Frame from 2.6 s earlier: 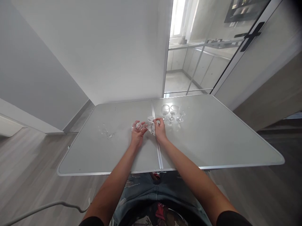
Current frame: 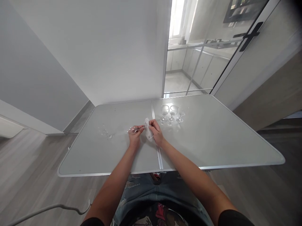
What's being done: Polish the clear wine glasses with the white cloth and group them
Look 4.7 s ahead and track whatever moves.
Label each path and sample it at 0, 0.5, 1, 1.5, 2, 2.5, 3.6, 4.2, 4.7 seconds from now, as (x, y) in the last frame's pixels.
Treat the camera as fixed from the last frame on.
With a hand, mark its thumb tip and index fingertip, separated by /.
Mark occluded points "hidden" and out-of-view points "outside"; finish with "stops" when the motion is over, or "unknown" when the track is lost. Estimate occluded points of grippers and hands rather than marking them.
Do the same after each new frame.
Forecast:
white cloth: (149, 129) (150, 127) (150, 128) (152, 131) (151, 131) (151, 132) (167, 136) stops
clear wine glass: (141, 129) (142, 129) (143, 130) (139, 129) (139, 127) (142, 128) (167, 120) stops
left hand: (143, 128)/(141, 127) (146, 129)/(143, 128) (146, 130)/(144, 129) (139, 126)/(139, 128) (143, 126)/(142, 127) (148, 130)/(147, 130) (148, 128)/(150, 129) (147, 129)/(150, 131) (145, 130)/(148, 133)
right hand: (149, 126)/(151, 126) (152, 126)/(153, 124) (152, 125)/(154, 124) (153, 126)/(150, 122) (147, 131)/(146, 127) (148, 132)/(147, 130) (167, 124)/(167, 125) (168, 125)/(168, 125) (168, 125)/(171, 123)

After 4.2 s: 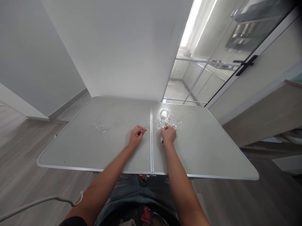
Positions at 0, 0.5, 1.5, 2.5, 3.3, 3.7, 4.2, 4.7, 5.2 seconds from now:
white cloth: (162, 140) (163, 141) (162, 140) (163, 141) (162, 124) (150, 125) (149, 125) (146, 132) (146, 134)
clear wine glass: (100, 127) (100, 127) (102, 126) (143, 129) (144, 131) (141, 130) (140, 131) (142, 133) (142, 134)
left hand: (145, 129)/(147, 131) (142, 130)/(144, 134) (106, 125)/(103, 126) (143, 134)/(142, 129) (144, 136)/(141, 130) (143, 134)/(139, 129) (142, 134)/(137, 129) (144, 138)/(140, 132) (144, 138)/(142, 132)
right hand: (165, 129)/(164, 129) (164, 129)/(168, 128) (163, 130)/(166, 129) (163, 129)/(167, 128) (159, 124)/(160, 123) (151, 127)/(149, 125) (149, 130)/(148, 125) (150, 139)/(146, 126) (153, 138)/(146, 132)

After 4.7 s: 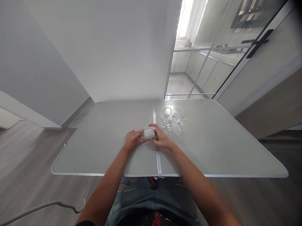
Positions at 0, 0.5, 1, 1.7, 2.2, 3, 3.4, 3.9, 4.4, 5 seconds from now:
white cloth: (150, 134) (150, 135) (151, 134) (151, 132) (145, 132) (148, 131) (143, 131) (148, 134) (143, 131) (149, 132)
clear wine glass: (146, 134) (146, 135) (147, 134) (145, 131) (141, 131) (142, 128) (140, 130) (143, 129) stops
left hand: (148, 140)/(144, 133) (149, 140)/(146, 133) (146, 135)/(145, 130) (144, 132)/(141, 125) (138, 129)/(140, 128) (138, 129)/(140, 126) (138, 127)/(140, 127) (139, 129)/(140, 126) (137, 128)/(139, 126) (139, 130)/(139, 127)
right hand: (154, 141)/(149, 128) (157, 139)/(150, 133) (157, 133)/(154, 126) (154, 128)/(154, 125) (149, 137)/(144, 128) (151, 132)/(150, 123) (150, 135)/(142, 129) (149, 134)/(148, 126) (149, 136)/(143, 129) (150, 132)/(150, 122)

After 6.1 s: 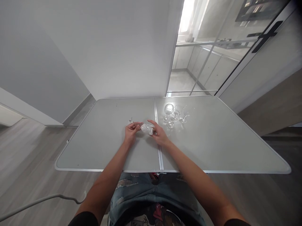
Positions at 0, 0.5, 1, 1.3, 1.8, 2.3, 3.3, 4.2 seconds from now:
white cloth: (147, 129) (149, 129) (146, 128) (150, 125) (154, 127) (161, 125) (154, 131) (147, 127)
clear wine glass: (143, 127) (144, 126) (142, 126) (136, 123) (142, 123) (150, 124) (151, 134) (143, 122)
left hand: (140, 126)/(141, 124) (140, 126)/(140, 123) (139, 126)/(139, 124) (134, 123)/(133, 121) (138, 125)/(139, 120) (146, 128)/(146, 130) (151, 136)/(148, 139) (141, 126)/(140, 132)
right hand: (149, 134)/(148, 120) (151, 130)/(151, 118) (153, 131)/(144, 126) (156, 128)/(152, 122) (151, 125)/(151, 127) (159, 121)/(158, 121) (156, 132)/(153, 129) (151, 128)/(149, 120)

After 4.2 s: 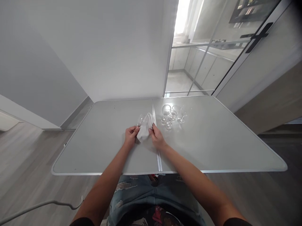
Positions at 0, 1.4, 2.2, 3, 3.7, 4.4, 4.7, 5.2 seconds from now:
white cloth: (145, 128) (145, 133) (156, 131) (152, 132) (149, 133) (150, 131) (157, 134) (159, 132)
clear wine glass: (141, 123) (141, 122) (150, 133) (150, 130) (145, 124) (149, 131) (151, 131) (153, 129)
left hand: (139, 127)/(139, 133) (138, 125)/(138, 132) (147, 133)/(144, 139) (145, 131)/(143, 138) (139, 126)/(140, 132) (147, 132)/(144, 137) (147, 133)/(145, 138) (149, 133)/(148, 136)
right hand: (149, 129)/(147, 121) (147, 130)/(146, 127) (157, 129)/(152, 129) unknown

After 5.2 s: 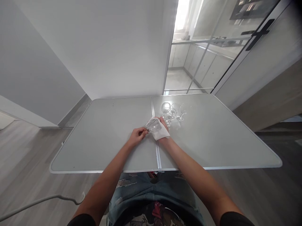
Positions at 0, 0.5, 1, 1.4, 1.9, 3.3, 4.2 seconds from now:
white cloth: (159, 130) (145, 134) (145, 131) (148, 131) (144, 132) stops
clear wine glass: (152, 127) (142, 126) (140, 124) (138, 125) stops
left hand: (148, 131)/(147, 135) (146, 130)/(145, 133) (139, 127)/(137, 119) stops
right hand: (161, 116)/(154, 120) (145, 129)/(143, 119) (143, 131)/(144, 121) (144, 129)/(143, 129) (142, 131)/(144, 126) (143, 133)/(143, 129) (142, 133)/(143, 131)

